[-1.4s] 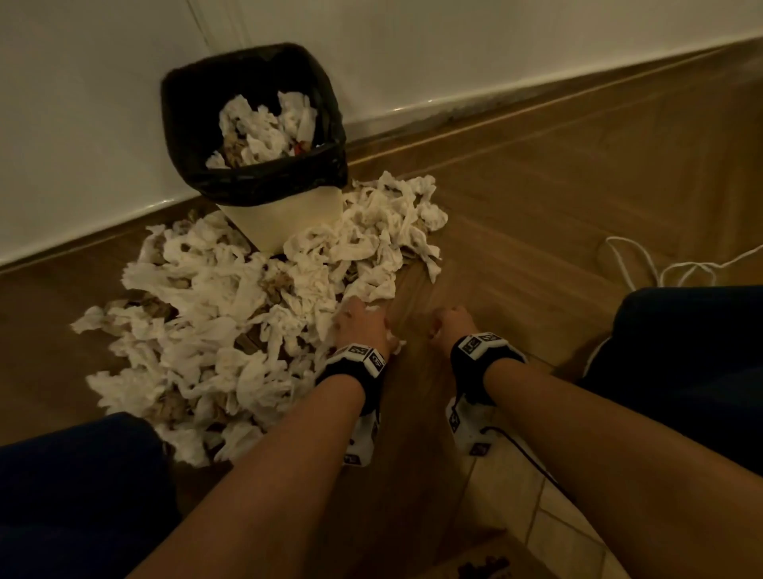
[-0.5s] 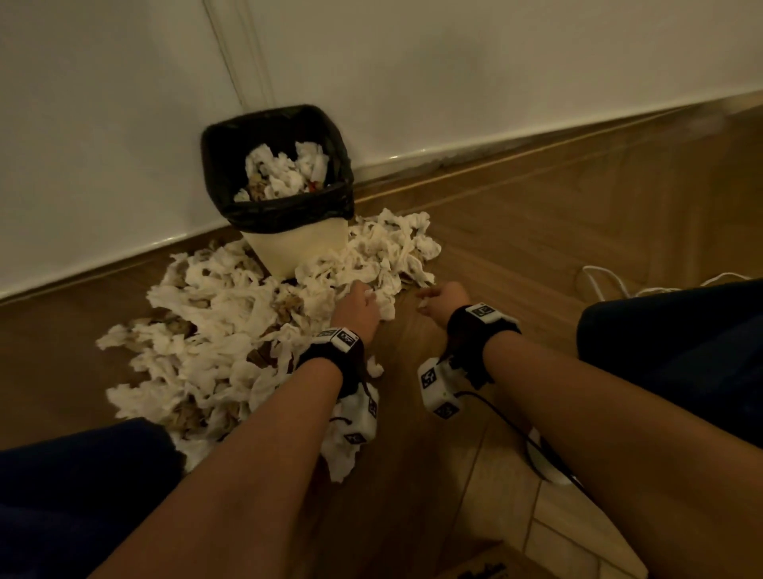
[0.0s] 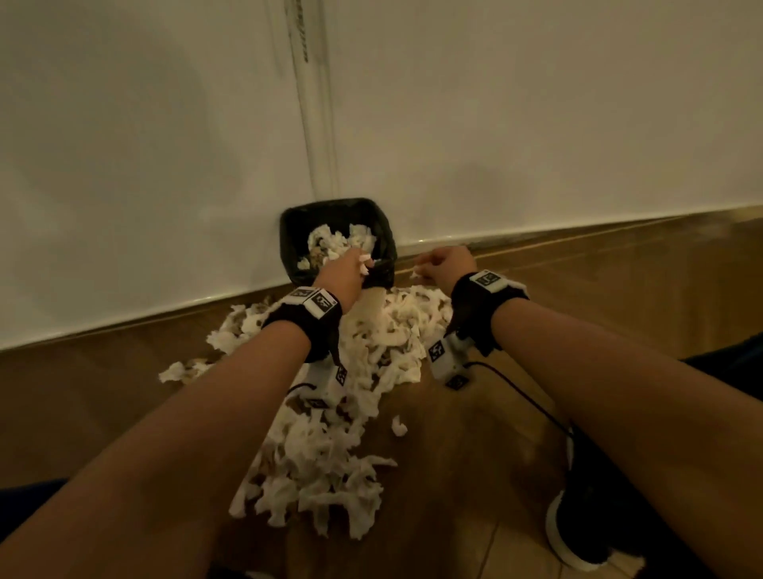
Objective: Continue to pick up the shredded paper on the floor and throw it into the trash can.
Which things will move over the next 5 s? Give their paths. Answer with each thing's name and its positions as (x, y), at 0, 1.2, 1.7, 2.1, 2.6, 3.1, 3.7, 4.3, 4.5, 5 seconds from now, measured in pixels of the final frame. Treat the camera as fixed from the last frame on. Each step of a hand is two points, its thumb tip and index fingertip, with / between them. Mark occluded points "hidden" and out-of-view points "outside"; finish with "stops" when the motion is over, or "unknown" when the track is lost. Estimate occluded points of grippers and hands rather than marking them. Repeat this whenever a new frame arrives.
small curled white paper scrap: (398, 426) (398, 426) (398, 426) (402, 423) hidden hidden hidden (413, 417) (417, 406) (396, 398)
bunch of white paper shreds: hidden hidden hidden hidden hidden hidden (345, 422) (329, 391) (330, 381) (329, 381)
left hand: (358, 275)/(364, 262) (352, 275)/(367, 274) (387, 424)/(392, 427) (365, 433)/(360, 412) (335, 433)/(338, 413) (350, 441)/(357, 403) (344, 415)/(346, 415) (314, 378)/(313, 376) (321, 353)/(323, 365) (326, 361)/(331, 350)
right hand: (416, 269)/(412, 268) (419, 267)/(415, 283) (402, 393)/(401, 397) (397, 428)/(406, 414) (375, 486)/(376, 441) (378, 474)/(362, 438) (389, 446)/(390, 447) (407, 401)/(406, 400) (409, 365)/(406, 385) (396, 375)/(388, 364)

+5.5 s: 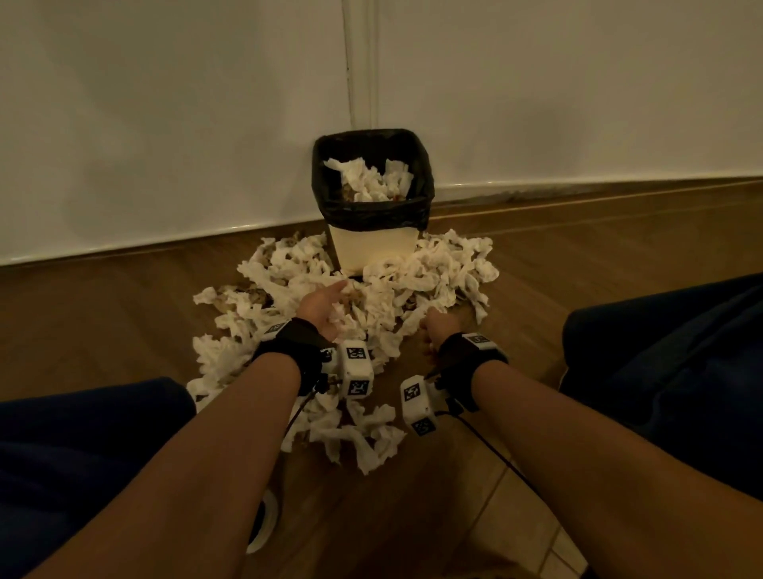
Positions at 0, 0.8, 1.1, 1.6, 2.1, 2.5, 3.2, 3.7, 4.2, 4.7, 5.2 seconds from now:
small curled white paper scrap: (422, 272) (434, 148) hidden hidden hidden hidden hidden hidden hidden hidden hidden
bunch of white paper shreds: (345, 318) (339, 174) (352, 164) (356, 164) (356, 164) (356, 164) (356, 164) (356, 164) (356, 164) (356, 164) hidden
white paper wad: hidden hidden hidden hidden hidden hidden (376, 336) (361, 334) (374, 318) (374, 241) (374, 153)
crumpled white paper piece: hidden hidden hidden hidden hidden (389, 341) (423, 334) (433, 329) (437, 327) (430, 242) (421, 141)
left hand: (345, 293)/(358, 287) (342, 136)/(360, 134) (330, 130)/(354, 142) (367, 242)/(378, 249) (369, 327)/(373, 319) (370, 339)/(368, 343) (367, 312)/(354, 317) (359, 309)/(362, 322) (369, 308)/(379, 301) (368, 189)/(383, 198) (369, 159)/(371, 152)
right hand: (423, 314)/(417, 324) (445, 113)/(415, 137) (446, 126)/(427, 155) (452, 246)/(437, 252) (395, 352)/(386, 337) (401, 365)/(394, 356) (422, 323)/(421, 327) (433, 315)/(426, 318) (432, 315)/(425, 317) (478, 171)/(449, 188) (423, 147)/(414, 136)

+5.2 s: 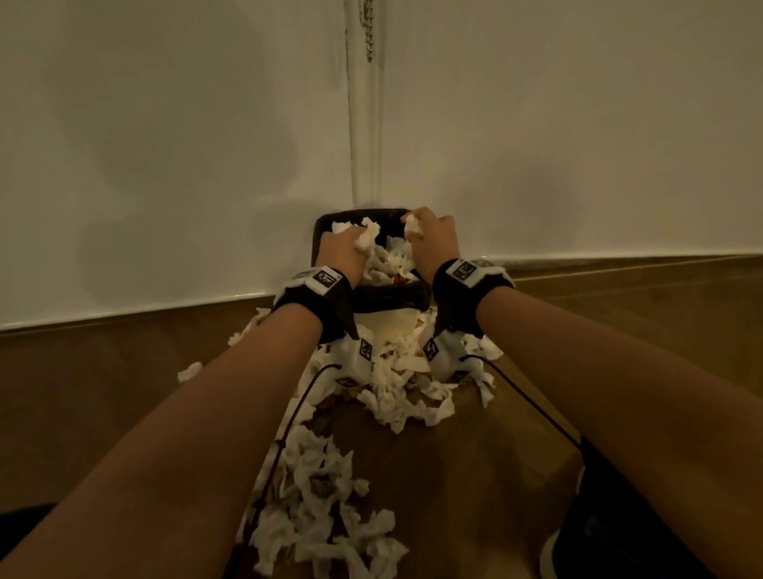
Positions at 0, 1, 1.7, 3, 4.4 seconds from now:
white paper shred: hidden hidden hidden (341, 408) (370, 402)
crumpled white paper piece: hidden hidden hidden (460, 407) (472, 393)
left hand: (359, 241)/(362, 232) (398, 303)/(407, 298) (399, 437)/(409, 413) (343, 400)/(342, 414) (372, 386)/(370, 368)
right hand: (415, 231)/(406, 219) (480, 287)/(472, 289) (459, 393)/(449, 395) (433, 418)/(425, 420) (458, 364)/(458, 378)

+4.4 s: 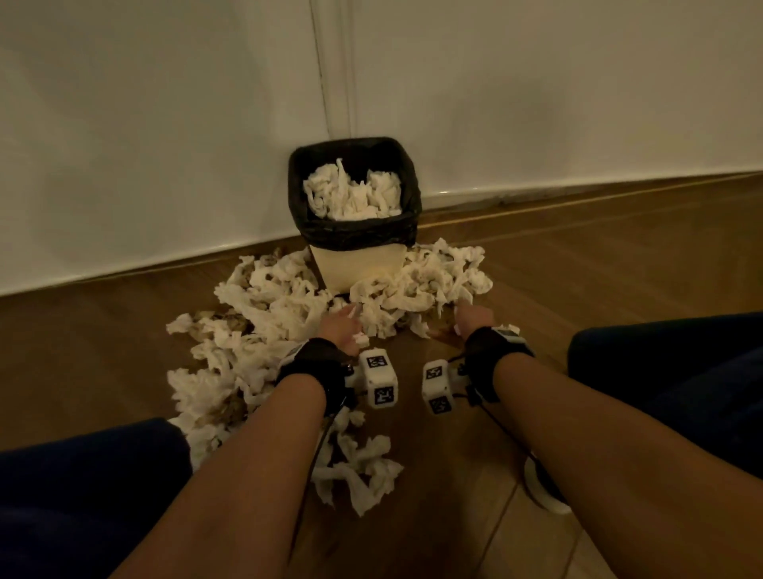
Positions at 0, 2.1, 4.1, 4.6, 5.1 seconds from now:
white and brown paper shreds: hidden hidden hidden (361, 292) (311, 141)
twisted white paper piece: hidden hidden (381, 399) (431, 366) (403, 178)
left hand: (360, 323)/(357, 307) (371, 291)/(378, 300) unknown
right hand: (445, 297)/(445, 312) (488, 295)/(500, 297) (456, 337)/(451, 343) (419, 338)/(417, 342) (411, 162)/(405, 155)

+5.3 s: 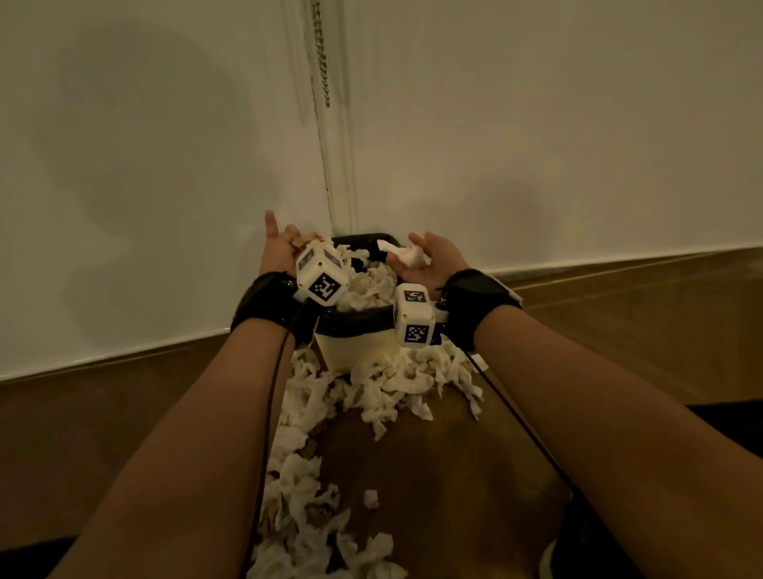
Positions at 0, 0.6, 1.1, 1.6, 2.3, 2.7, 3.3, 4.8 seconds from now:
torn white paper piece: (378, 547) (378, 547) (378, 547) (378, 547) (378, 547) outside (405, 479) (406, 263)
left hand: (289, 229)/(297, 204) (302, 252)/(323, 249) (325, 293)/(343, 298) (377, 447)/(386, 446) (370, 496)/(369, 492) (358, 483)/(366, 478) (348, 450)/(360, 449) (320, 283)/(333, 262)
right hand: (418, 234)/(403, 233) (425, 234)/(405, 247) (468, 284)/(459, 280) (414, 409)/(407, 419) (375, 568)/(369, 503) (382, 575)/(363, 551) (410, 473)/(411, 470) (411, 271)/(406, 254)

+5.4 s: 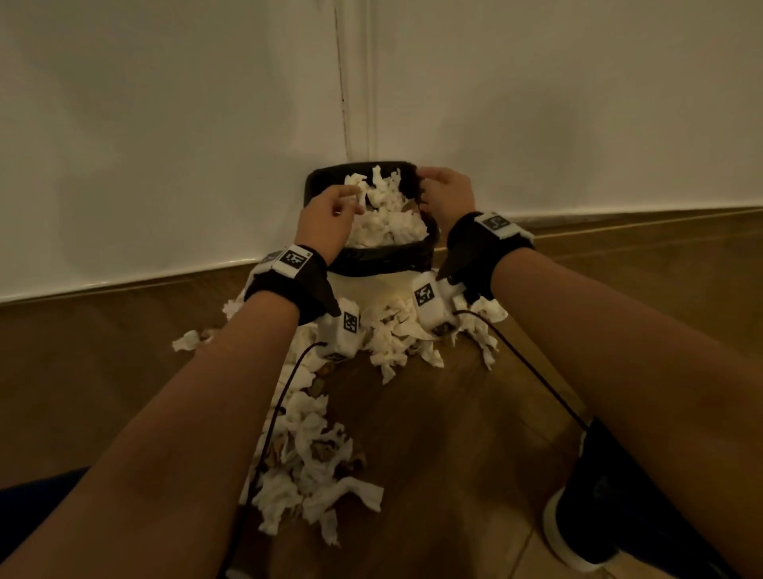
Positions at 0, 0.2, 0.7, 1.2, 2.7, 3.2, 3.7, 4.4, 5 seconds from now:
small white paper shred: hidden hidden hidden hidden hidden (369, 334) (352, 206) hidden hidden
folded white paper scrap: hidden hidden hidden hidden (448, 367) (453, 346) (426, 182) hidden hidden
left hand: (349, 201)/(359, 190) (370, 239)/(385, 249) (389, 377)/(396, 371) (391, 391)/(398, 369) (354, 361)/(360, 346) (365, 347)/(365, 328) (350, 201)/(351, 196) (340, 227)/(359, 224) (411, 383)/(419, 385)
right hand: (427, 187)/(416, 176) (467, 220)/(452, 206) (465, 359)/(459, 357) (432, 382)/(414, 357) (452, 358)/(451, 355) (452, 332)/(436, 334) (428, 193)/(429, 186) (470, 219)/(460, 209) (467, 358)/(469, 352)

